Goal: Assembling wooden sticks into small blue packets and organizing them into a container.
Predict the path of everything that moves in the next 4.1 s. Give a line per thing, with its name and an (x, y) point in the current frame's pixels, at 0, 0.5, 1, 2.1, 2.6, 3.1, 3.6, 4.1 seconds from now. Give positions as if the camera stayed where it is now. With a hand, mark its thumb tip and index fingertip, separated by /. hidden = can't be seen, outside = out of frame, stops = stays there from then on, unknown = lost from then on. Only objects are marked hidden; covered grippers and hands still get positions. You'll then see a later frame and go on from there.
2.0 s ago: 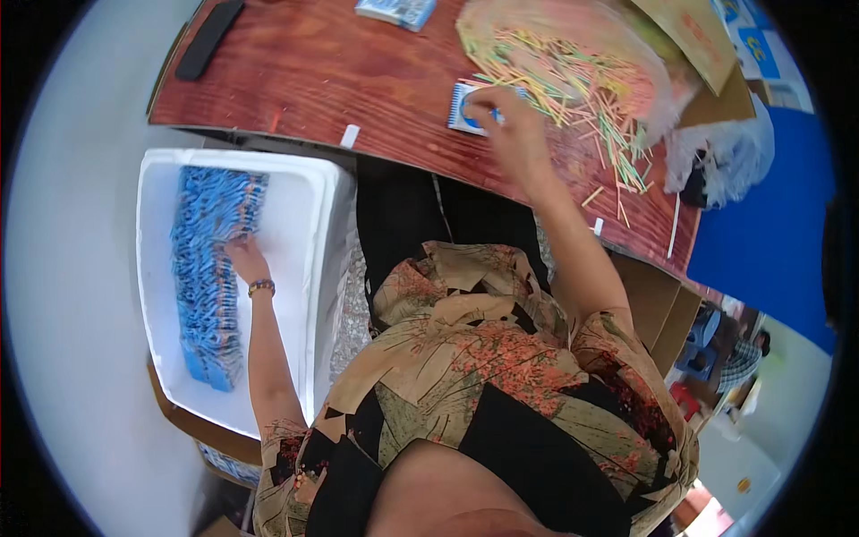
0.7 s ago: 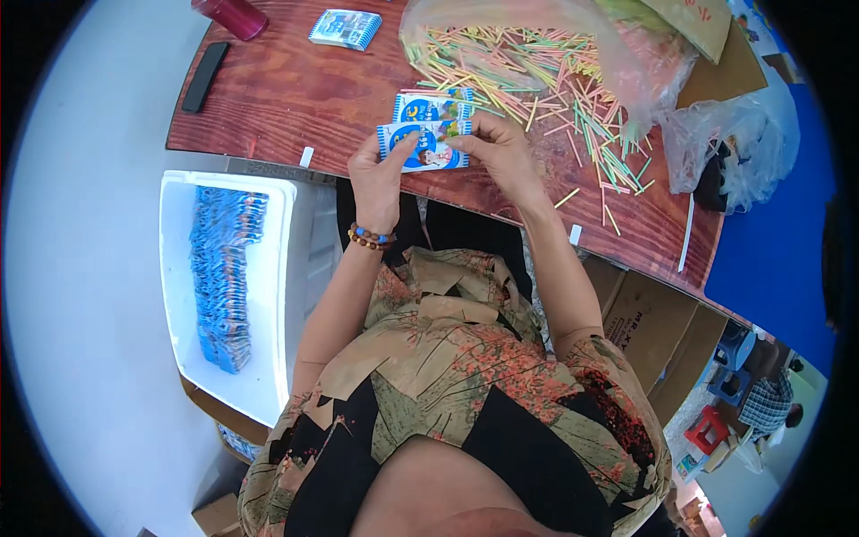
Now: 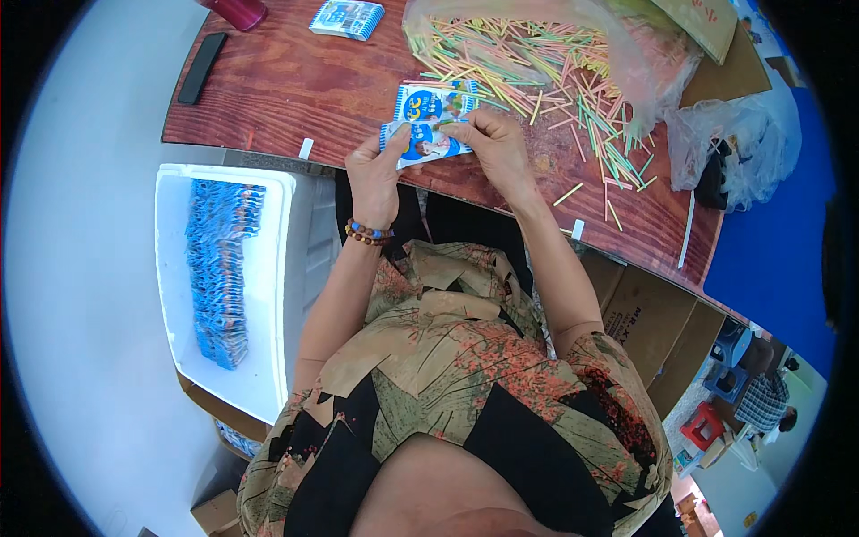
small blue and white packet: (427, 142) (424, 139) (425, 149) (418, 139) (433, 132) (449, 113) (466, 98) (486, 82)
bunch of colored sticks: hidden hidden hidden (533, 28) (549, 43) (537, 67) (539, 75) (516, 63)
left hand: (405, 132)/(412, 131) (397, 130)/(411, 137) (400, 141)/(414, 145) (397, 133)/(410, 139) (411, 123)/(425, 133) (414, 112)/(434, 120) (439, 91)/(456, 93) (457, 76)/(477, 79)
right hand: (451, 132)/(453, 139) (449, 156)/(452, 144) (479, 37)/(481, 18) (520, 19)/(514, 21) (540, 25)/(550, 22) (537, 58)/(505, 52) (524, 67)/(495, 41) (538, 56)/(510, 34)

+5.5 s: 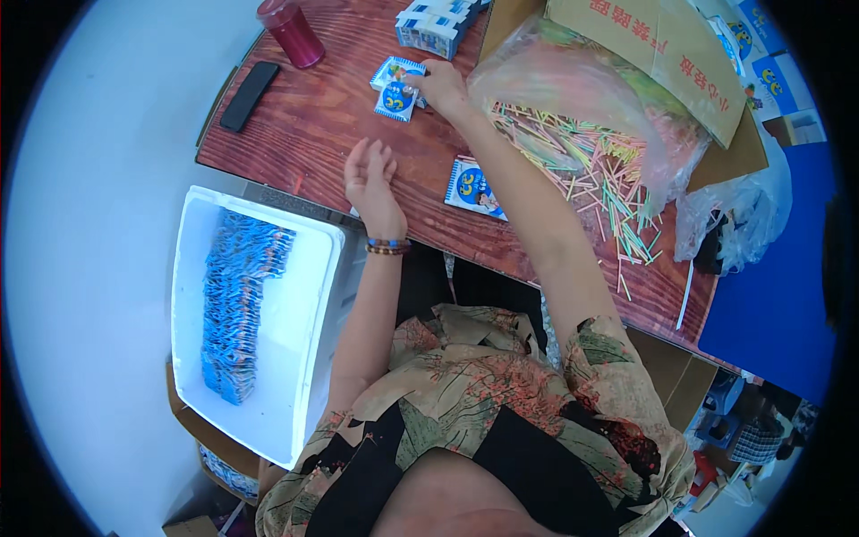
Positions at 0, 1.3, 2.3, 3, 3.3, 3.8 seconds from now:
small blue and white packet: (479, 189) (488, 190) (474, 190) (495, 216) (496, 223) (483, 213)
left hand: (374, 151)/(367, 140) (447, 168)/(439, 170) (445, 171)/(448, 165) (440, 184)/(456, 188) (448, 191)/(463, 193) (437, 196)/(453, 203)
right hand: (405, 80)/(417, 77) (481, 173)/(491, 160) (482, 176)/(480, 175) (495, 221)/(495, 197) (488, 237)/(477, 218) (545, 140)/(531, 140)

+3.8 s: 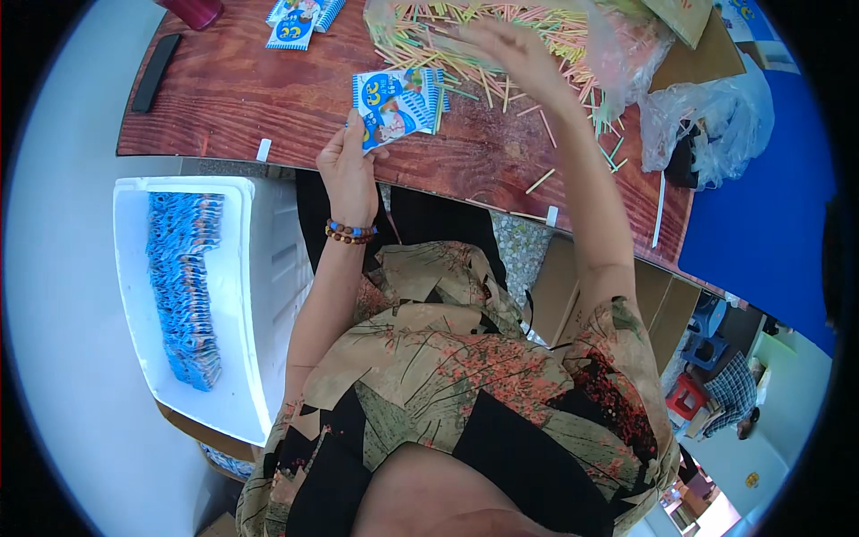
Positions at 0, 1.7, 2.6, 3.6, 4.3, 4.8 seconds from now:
small blue and white packet: (391, 119) (385, 126) (400, 81) (396, 72) (320, 64) (271, 63)
bunch of colored sticks: hidden outside (473, 8) (428, 43) hidden hidden
left hand: (351, 118)/(372, 123) (351, 121)/(371, 120) (361, 86)/(381, 90) (364, 77)/(388, 74) (302, 84)/(322, 62) (271, 72)/(273, 64)
right hand: (472, 38)/(457, 41) outside outside (451, 29)/(417, 15) (396, 5)/(373, 11) (293, 39)/(297, 43)

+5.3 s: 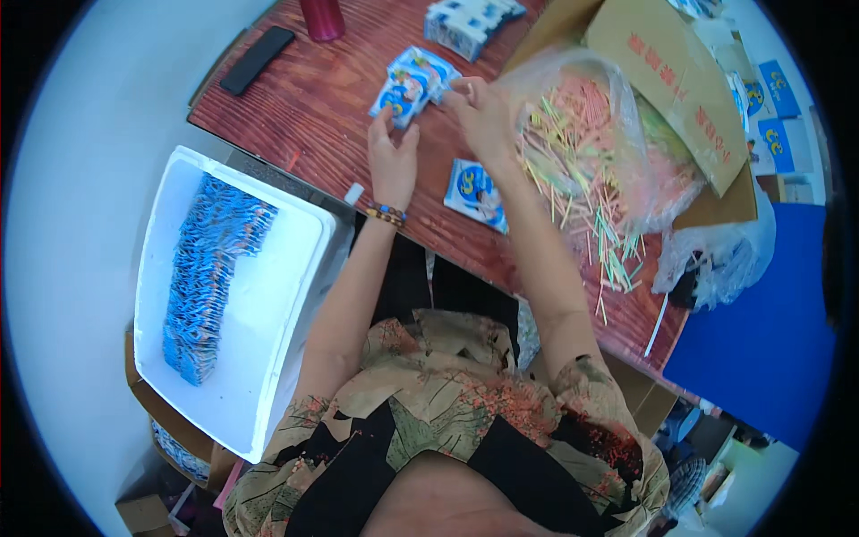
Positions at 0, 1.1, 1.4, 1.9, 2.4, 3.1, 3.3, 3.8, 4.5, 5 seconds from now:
small blue and white packet: (478, 192) (460, 177) (458, 182) (453, 186) (445, 196) (443, 193) (445, 188) (474, 170) (476, 168) (456, 146)
bunch of colored sticks: hidden hidden hidden hidden hidden (571, 89) (579, 92) (563, 135) (549, 151) hidden
left hand: (413, 127)/(392, 109) (457, 171)/(462, 167) (445, 170)/(454, 170) (434, 173)/(447, 177) (429, 182)/(439, 184) (429, 181)/(438, 179) (431, 177)/(440, 177) (454, 162)/(467, 170) (454, 159)/(472, 165) (432, 151)/(449, 141)
right hand: (453, 93)/(455, 93) (495, 185)/(492, 180) (501, 182)/(494, 180) (495, 202)/(492, 185) (543, 97)/(554, 82) (561, 97)/(564, 91) (572, 95)/(565, 96) (575, 118)/(569, 115) (543, 144)/(522, 137) (500, 135)/(498, 109)

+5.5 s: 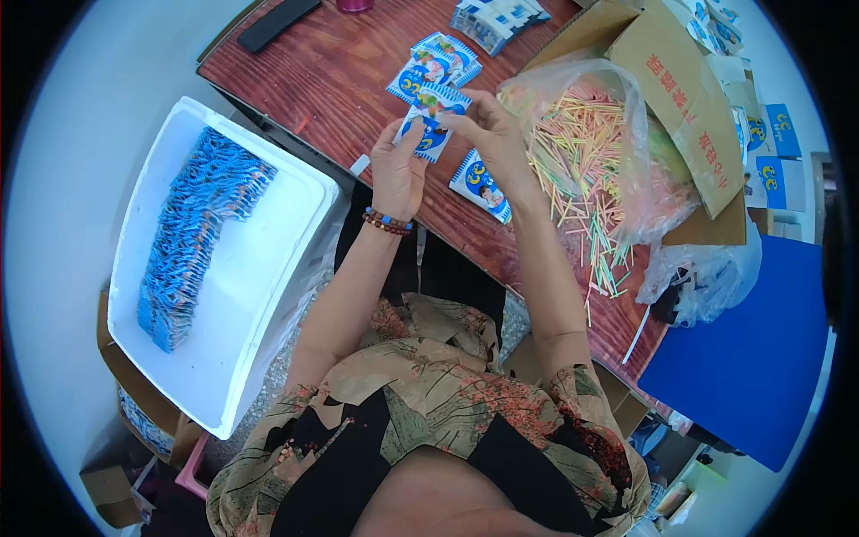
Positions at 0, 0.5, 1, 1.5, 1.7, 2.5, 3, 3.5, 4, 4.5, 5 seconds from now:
small blue and white packet: (431, 121) (414, 87) stops
small blue and white packet: (483, 185) (483, 185) (485, 187) (480, 176) (478, 173) (469, 158) (463, 169) (460, 167) (449, 175) (453, 187) (453, 186)
left hand: (416, 125)/(417, 114) (399, 103)/(374, 91) (461, 165)/(446, 145) (470, 156)/(452, 155) (468, 158)/(449, 157) (466, 154)/(468, 146) (460, 160)/(465, 155) (441, 149)/(451, 155) (437, 160)/(448, 165) (438, 169)/(449, 170) (440, 169)/(449, 170)
right hand: (450, 112)/(445, 109) (426, 80)/(432, 70) (507, 175)/(518, 162) (502, 177)/(516, 166) (512, 166)/(514, 164) (503, 165)/(501, 165) (495, 169)/(491, 169) (531, 175)/(521, 167) (552, 152)/(548, 147) (567, 137)/(587, 133) (566, 134)/(580, 130)

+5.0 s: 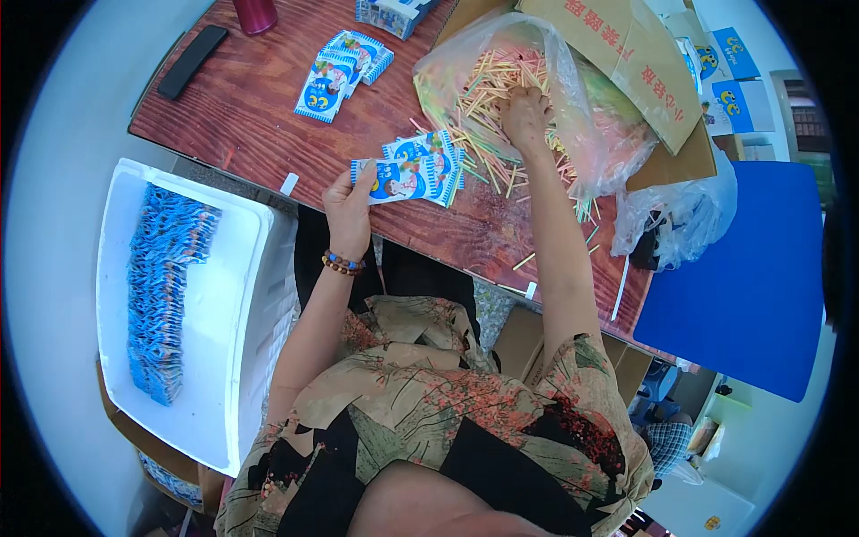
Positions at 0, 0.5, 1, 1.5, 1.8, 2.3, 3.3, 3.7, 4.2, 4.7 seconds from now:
small blue and white packet: (392, 180) (392, 178) (395, 177) (391, 179) (388, 179) (380, 166) (396, 159) (380, 161) (378, 166) (387, 157)
bunch of colored sticks: hidden hidden hidden (531, 80) (526, 85) (510, 97) (436, 147) hidden hidden hidden
a few colored sticks: hidden hidden hidden hidden hidden hidden hidden hidden (497, 76) (507, 100)
left hand: (370, 167)/(380, 165) (371, 167)/(380, 164) (374, 165)/(383, 162) (371, 166)/(380, 162) (373, 166)/(382, 162) (354, 156)/(370, 158) (364, 150)/(386, 151) (351, 160)/(373, 157) (353, 161)/(373, 157) (358, 153)/(377, 152)
right hand: (502, 100)/(516, 93) (503, 95)/(516, 83) (498, 107)/(520, 101) (522, 86)/(521, 90) (522, 80)/(518, 80) (515, 84)/(498, 84) (447, 134)/(430, 112) (503, 98)/(499, 94) (490, 89)/(497, 90) (497, 98)/(502, 109)

